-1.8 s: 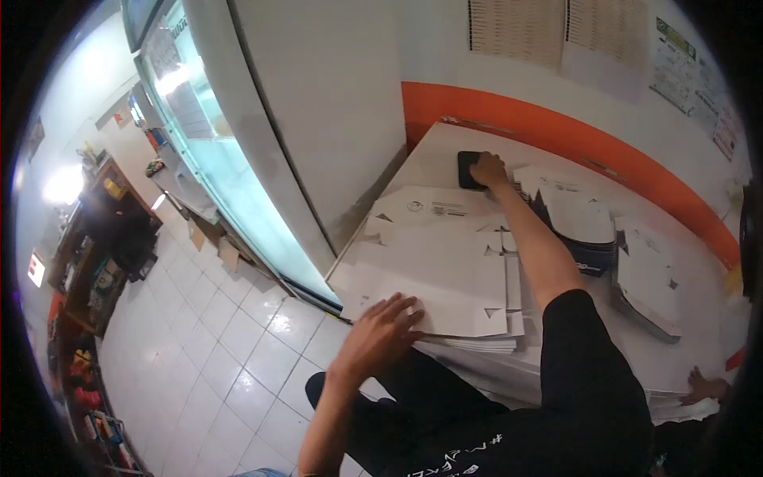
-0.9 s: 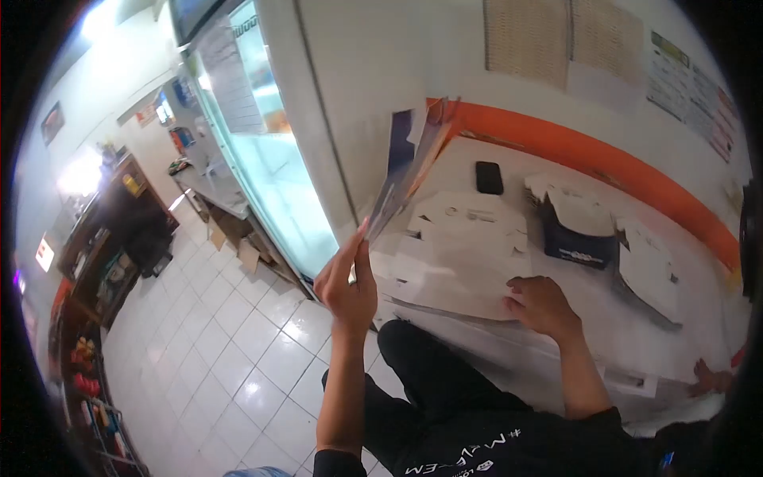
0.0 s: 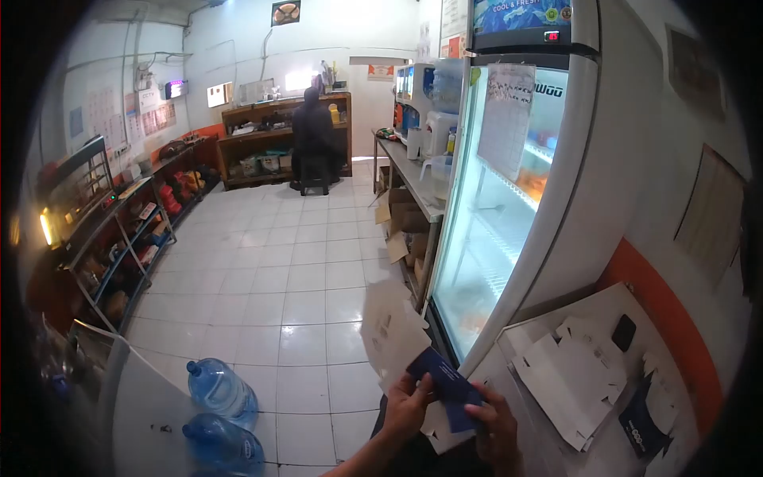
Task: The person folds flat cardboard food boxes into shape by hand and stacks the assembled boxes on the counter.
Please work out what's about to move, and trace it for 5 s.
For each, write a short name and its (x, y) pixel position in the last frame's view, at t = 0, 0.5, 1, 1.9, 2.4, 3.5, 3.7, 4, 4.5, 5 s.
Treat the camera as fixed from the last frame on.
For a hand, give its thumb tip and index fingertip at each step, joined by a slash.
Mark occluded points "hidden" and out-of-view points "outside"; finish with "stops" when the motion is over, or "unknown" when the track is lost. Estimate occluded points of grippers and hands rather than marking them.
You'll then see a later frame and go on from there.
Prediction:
blue and white cardboard food box: (420, 364) (412, 360) (432, 414) (462, 424) (695, 372) (657, 399) stops
blue and white cardboard food box: (575, 379) (575, 379) (575, 379) (575, 379) (575, 379) (575, 379) (575, 379) (583, 374) stops
left hand: (425, 374)/(433, 366) (457, 407)/(461, 390) (409, 424)/(420, 417) (413, 456)/(432, 451) (447, 457)/(490, 434) (482, 454)/(515, 435) (558, 439)/(582, 416) (571, 429)/(581, 415) (579, 414)/(586, 404) (568, 424)/(579, 419)
right hand: (475, 415)/(473, 400) (470, 393)/(475, 379) (465, 418)/(461, 412) (483, 458)/(483, 443) (674, 414)/(676, 403) (632, 431)/(647, 411) (639, 449)/(652, 428) (644, 435)/(662, 414) (599, 432)/(607, 431) (590, 437)/(593, 439)

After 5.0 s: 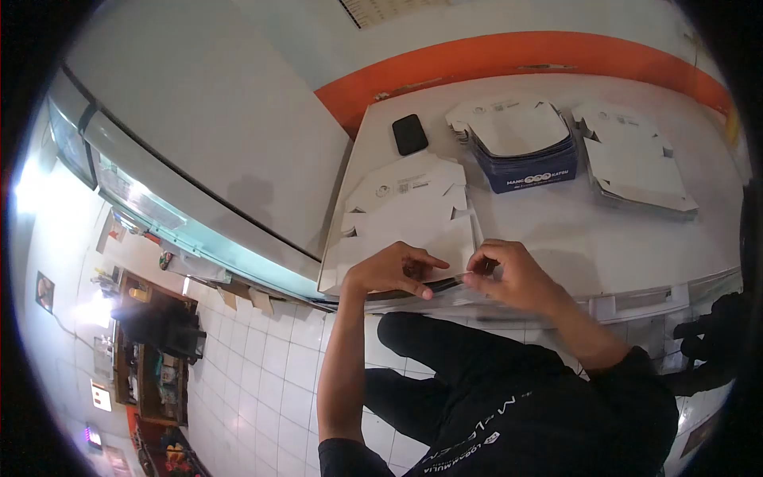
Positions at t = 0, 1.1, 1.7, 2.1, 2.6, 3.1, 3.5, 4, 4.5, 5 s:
blue and white cardboard food box: (403, 227) (279, 361) (304, 391) (302, 393) (364, 427) (365, 433) (340, 451) (340, 435) (515, 89) (507, 113)
left hand: (433, 298)/(444, 270) (289, 418)/(272, 385) (318, 400)/(317, 388) (323, 399)/(321, 382) (371, 442)/(368, 432) (371, 444)/(358, 424) (366, 458)/(332, 434) outside (366, 455)/(361, 454) (381, 420)/(380, 415)
right hand: (467, 282)/(476, 274) (368, 420)/(329, 420) (350, 394)/(328, 396) (337, 393)/(325, 377) (369, 397)/(356, 406) (372, 442)/(351, 436) (374, 451)/(354, 450) (399, 412)/(389, 407) (561, 134)/(549, 127) (549, 137)/(548, 139)

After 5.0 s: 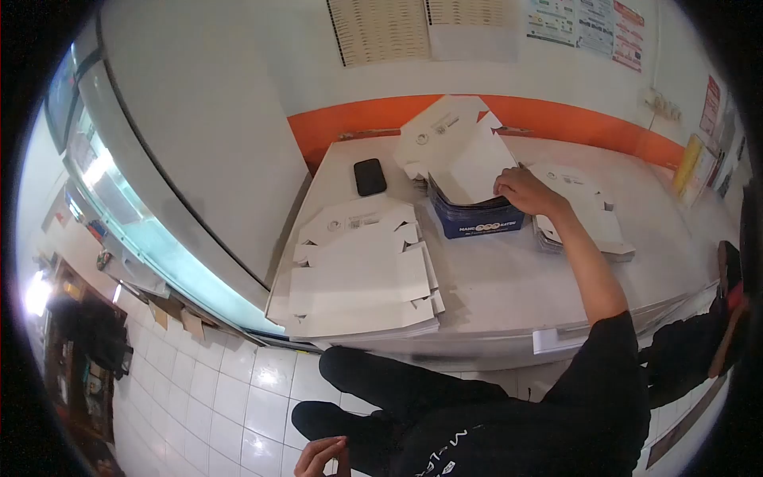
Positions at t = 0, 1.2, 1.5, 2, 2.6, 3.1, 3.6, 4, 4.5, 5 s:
blue and white cardboard food box: (467, 167) (471, 184) (475, 184) (474, 180) (470, 189) stops
blue and white cardboard food box: (360, 272) (360, 272) (360, 272) (360, 272) (357, 267) (347, 245) (252, 433) (271, 419) (247, 418) (307, 430)
left hand: (341, 447)/(340, 441) (374, 414)/(374, 407) (383, 363)/(384, 339) (406, 327)/(399, 294) (385, 306)/(392, 290) (330, 318)/(326, 289) (257, 463)/(227, 438) (278, 451)/(286, 444) (300, 455)/(270, 429) (302, 459)/(298, 448)
right hand: (502, 191)/(501, 193) (474, 238)/(460, 208) (516, 231)/(497, 205) (462, 235)/(457, 210) (460, 201)/(459, 193) (379, 358)/(370, 296) (313, 461)/(289, 453) (303, 444)/(279, 449) (277, 410)/(267, 396) (293, 422)/(284, 422)

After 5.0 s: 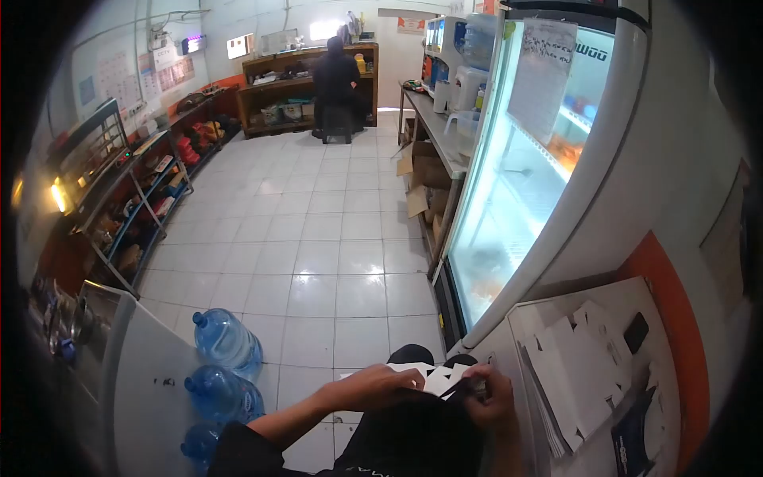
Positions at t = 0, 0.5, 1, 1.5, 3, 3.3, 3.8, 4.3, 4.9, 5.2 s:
blue and white cardboard food box: (423, 382) (417, 373) (469, 391) (676, 409) (647, 426) stops
blue and white cardboard food box: (578, 370) (578, 370) (578, 370) (578, 370) (628, 361) (589, 334) (425, 333) (383, 330) (395, 385) (429, 397)
left hand: (407, 395)/(419, 388) (417, 389)/(434, 350) (408, 441)/(441, 426) (439, 465)/outside (609, 377)/(631, 374) (567, 367)/(581, 343) (374, 359)/(388, 336) (382, 351)/(395, 340) (373, 409)/(389, 408) (401, 409)/(405, 406)
right hand: (466, 387)/(465, 380) (441, 387)/(455, 369) (518, 439)/(522, 435) (653, 443)/(655, 437) (580, 433)/(618, 402) (572, 387)/(597, 361) (441, 425)/(446, 412) (414, 372)/(414, 346) (464, 358)/(455, 357) (466, 411)/(465, 409)

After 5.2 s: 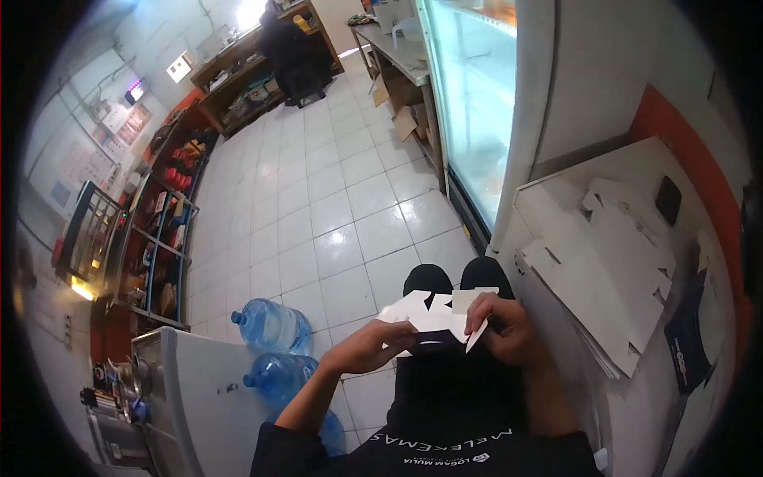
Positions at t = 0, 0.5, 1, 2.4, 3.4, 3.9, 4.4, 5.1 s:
blue and white cardboard food box: (435, 322) (433, 319) (422, 306) (726, 299) (707, 315) stops
blue and white cardboard food box: (602, 274) (602, 274) (602, 274) (602, 274) (602, 274) (607, 272) (627, 256) (433, 262)
left hand: (412, 342)/(416, 338) (412, 332)/(417, 310) (420, 350)/(426, 312) (429, 404)/(459, 380) (490, 404)/(516, 368) (608, 352)/(629, 322) (641, 259)/(643, 256) (315, 326)/(379, 255)
right hand: (479, 331)/(475, 329) (460, 346)/(468, 318) (452, 341)/(461, 328) (708, 354)/(709, 345) (681, 377)/(700, 353) (689, 362)/(707, 340) (613, 389)/(621, 368) (440, 384)/(410, 379)

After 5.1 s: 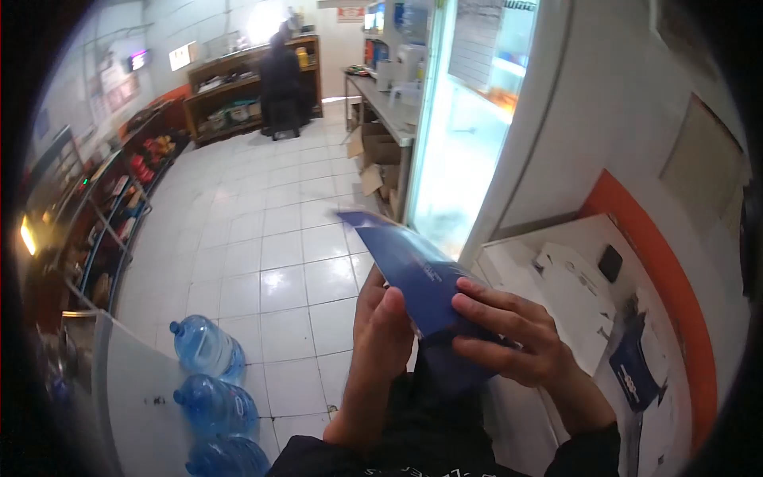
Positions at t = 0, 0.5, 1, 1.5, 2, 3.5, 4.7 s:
blue and white cardboard food box: (423, 286) (344, 257) (363, 303) (381, 359) (389, 338) (657, 346) (650, 347)
left hand: (377, 294)/(413, 256) (322, 290)/(357, 282) (386, 392)/(395, 348) (369, 372)/(374, 369) (385, 367)/(397, 333) (471, 351)/(479, 325) (593, 378)/(626, 343)
right hand: (465, 357)/(453, 344) (411, 338)/(381, 314) (447, 286)/(442, 287) (431, 350)/(426, 341) (400, 369)/(400, 350) (628, 353)/(645, 334) (635, 401)/(649, 378)

